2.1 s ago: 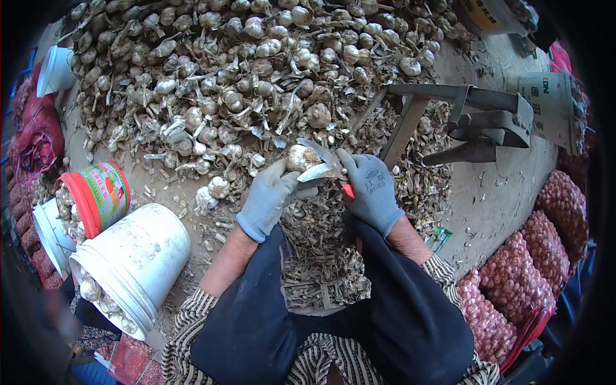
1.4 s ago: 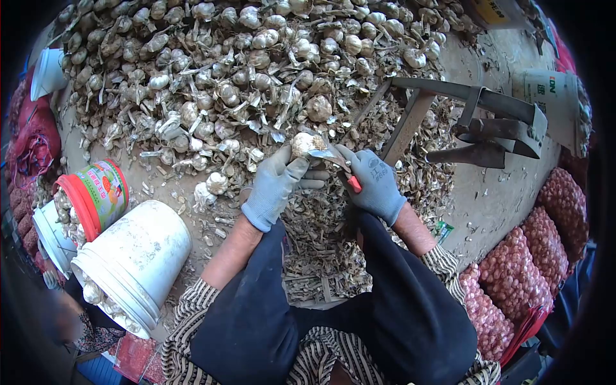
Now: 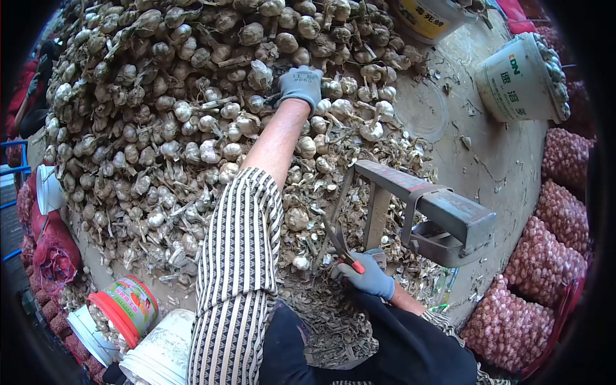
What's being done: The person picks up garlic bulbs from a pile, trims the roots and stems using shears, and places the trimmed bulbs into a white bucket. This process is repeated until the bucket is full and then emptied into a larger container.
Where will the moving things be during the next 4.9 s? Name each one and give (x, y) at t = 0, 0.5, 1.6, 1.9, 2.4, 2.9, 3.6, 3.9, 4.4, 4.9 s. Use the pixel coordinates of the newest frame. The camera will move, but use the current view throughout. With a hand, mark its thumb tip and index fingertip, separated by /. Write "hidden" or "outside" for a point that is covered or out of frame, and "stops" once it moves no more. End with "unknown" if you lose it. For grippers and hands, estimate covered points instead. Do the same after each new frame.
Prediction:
red-handled shears: (345, 253) (351, 259) (311, 305) (331, 281) (345, 265) (344, 266) (347, 259) (348, 260) (348, 263) (315, 272)
garlic bulb: (228, 184) (263, 225) (262, 312) (213, 369) hidden hidden hidden hidden hidden hidden
garlic bulb: hidden (271, 188) (266, 301) (207, 351) outside hidden hidden hidden hidden hidden
garlic bulb: hidden hidden hidden hidden hidden hidden hidden hidden (233, 127) (249, 268)
left hand: (315, 82)/(318, 74) (254, 201)/(267, 187) (278, 313)/(251, 285) (218, 354)/(189, 346) outside (197, 144)/(190, 119) (224, 55)/(195, 48) (233, 47)/(198, 44) (221, 112)/(227, 112) (231, 279)/(243, 263)
right hand: (340, 266)/(339, 271) (341, 270)/(341, 245) (322, 312)/(307, 294) (327, 296)/(329, 293) (339, 278)/(333, 271) (342, 278)/(338, 282) (346, 270)/(335, 266) (346, 271)/(341, 282) (346, 274)/(336, 271) (315, 284)/(309, 256)

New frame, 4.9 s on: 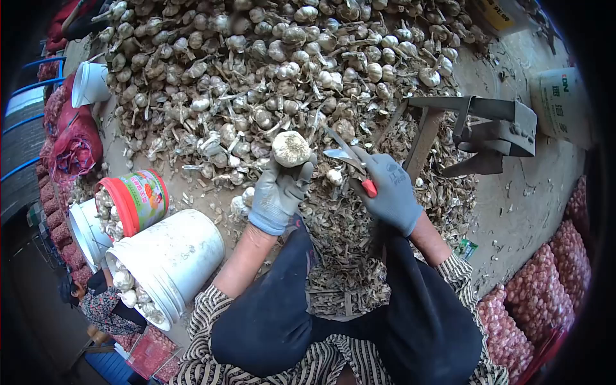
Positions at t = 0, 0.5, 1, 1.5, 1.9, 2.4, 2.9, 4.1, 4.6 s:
red-handled shears: (358, 167) (357, 182) (355, 185) (359, 188) (356, 195) (364, 185) (373, 180) (363, 199) (354, 209)
garlic bulb: (291, 148) (318, 170) (317, 170) (306, 174) (293, 178) (294, 187) hidden (296, 215) hidden
garlic bulb: hidden hidden hidden hidden hidden hidden hidden (303, 188) (310, 206)
left hand: (268, 156)/(287, 142) (297, 171)/(318, 160) (298, 172)/(316, 164) (286, 174)/(309, 173) (298, 178)/(296, 165) (304, 185)/(298, 179) (283, 76)/(293, 59) (300, 203)/(299, 149) (319, 223)/(297, 163)
right hand: (354, 182)/(357, 147) (367, 195)/(360, 160) (360, 199)/(353, 164) (358, 198)/(353, 178) (348, 204)/(349, 178) (354, 200)/(353, 184) (364, 189)/(365, 191) (356, 208)/(353, 182) (363, 220)/(357, 192)

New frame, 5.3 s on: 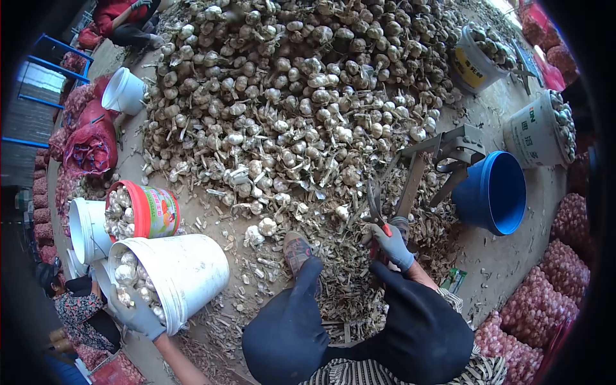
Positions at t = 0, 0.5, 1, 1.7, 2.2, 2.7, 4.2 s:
red-handled shears: (379, 218) (380, 214) (389, 209) (394, 215) (394, 205) (398, 214) (366, 234)
garlic bulb: hidden hidden hidden hidden hidden (336, 134) (327, 224)
left hand: (130, 287)/(115, 282) (254, 152)/(241, 136) (318, 84)/(300, 80) (329, 117)/(325, 108) (323, 85)/(330, 74) (339, 140)/(332, 127) (333, 233)/(332, 216)
right hand: (372, 226)/(366, 228) (374, 220)/(369, 224) (383, 216)/(380, 221) (385, 218)/(379, 220) (387, 210)/(384, 215) (388, 219)/(390, 211) (371, 247)/(363, 221)

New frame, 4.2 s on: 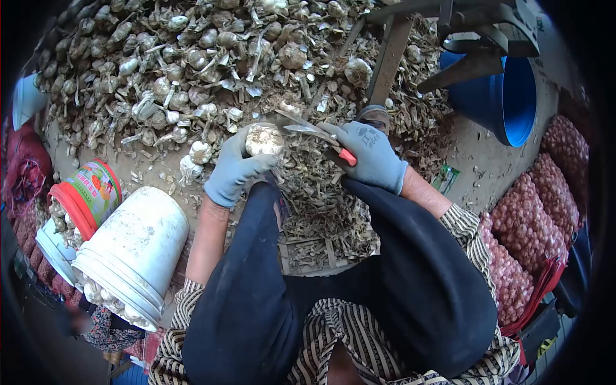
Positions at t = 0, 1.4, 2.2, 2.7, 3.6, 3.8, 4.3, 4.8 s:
red-handled shears: (329, 141) (307, 128) (291, 132) (286, 128) (289, 130) (297, 120) (297, 145) (330, 114)
garlic bulb: (264, 141) (254, 128) (243, 132) (237, 125) (243, 126) (243, 127) (229, 139) (145, 205)
left hand: (275, 156)/(271, 124) (277, 137)/(244, 112) (272, 142)/(233, 117) (259, 135)/(223, 109) (260, 136)/(226, 117) (257, 143)/(228, 110) (226, 162)/(218, 120) (140, 226)/(130, 179)
right hand: (339, 158)/(322, 123) (313, 141)/(299, 112) (306, 139)/(289, 104) (303, 140)/(287, 103) (305, 143)/(287, 106) (305, 138)/(292, 107) (293, 161)/(289, 140) (323, 127)/(321, 137)

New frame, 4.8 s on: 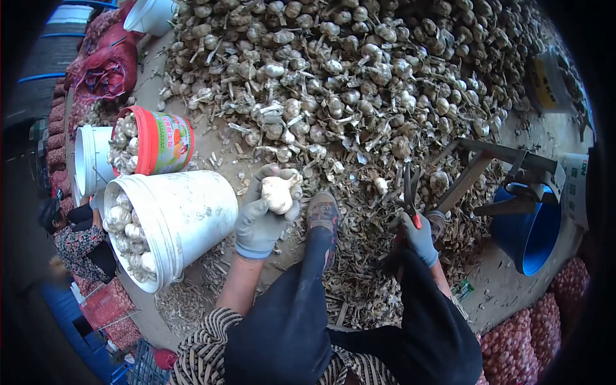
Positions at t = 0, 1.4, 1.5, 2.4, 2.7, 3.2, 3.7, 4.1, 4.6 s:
red-handled shears: (410, 205) (409, 205) (408, 200) (391, 217) (402, 212) (388, 222) (401, 205) (395, 214) (390, 223)
garlic bulb: hidden (302, 86) (325, 130) (361, 199) (363, 198) (341, 184) (349, 196) (359, 192) (361, 203)
left hand: (263, 206)/(273, 166) (296, 93)/(293, 80) (316, 124)/(322, 112) (365, 211)/(364, 191) (357, 211)/(370, 194) (335, 196)/(343, 170) (342, 197)/(352, 180) (358, 205)/(359, 179) (365, 215)/(363, 196)
right hand: (402, 212)/(395, 219) (402, 216)/(404, 196) (402, 209)/(406, 184) (400, 229)/(395, 198) (399, 226)/(400, 202) (382, 234)/(385, 218) (391, 215)/(386, 213) (397, 227)/(399, 197) (397, 235)/(396, 208)

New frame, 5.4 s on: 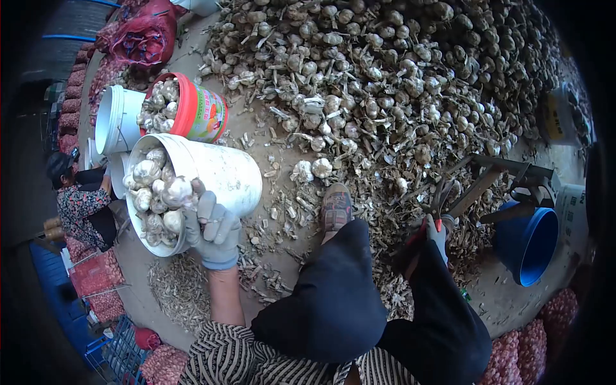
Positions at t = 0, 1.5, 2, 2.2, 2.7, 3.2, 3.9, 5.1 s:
red-handled shears: (437, 210) (420, 197) (410, 199) (424, 197) (439, 208) (441, 212) (440, 211) (428, 200)
garlic bulb: hidden (369, 137) (384, 171) (358, 167) hidden hidden hidden hidden
left hand: (183, 210)/(197, 178) (373, 149)/(368, 121) (375, 182)/(385, 154) (348, 181)/(356, 155) (157, 209)/(134, 199) (160, 146)/(136, 121) (437, 17)/(455, 15) (395, 163)/(391, 168)
right hand: (426, 214)/(422, 210) (413, 207)/(413, 201) (402, 210)/(401, 206) (414, 203)/(409, 205) (430, 210)/(424, 212) (431, 214)/(419, 217) (437, 213)/(427, 206) (420, 208)/(420, 206)

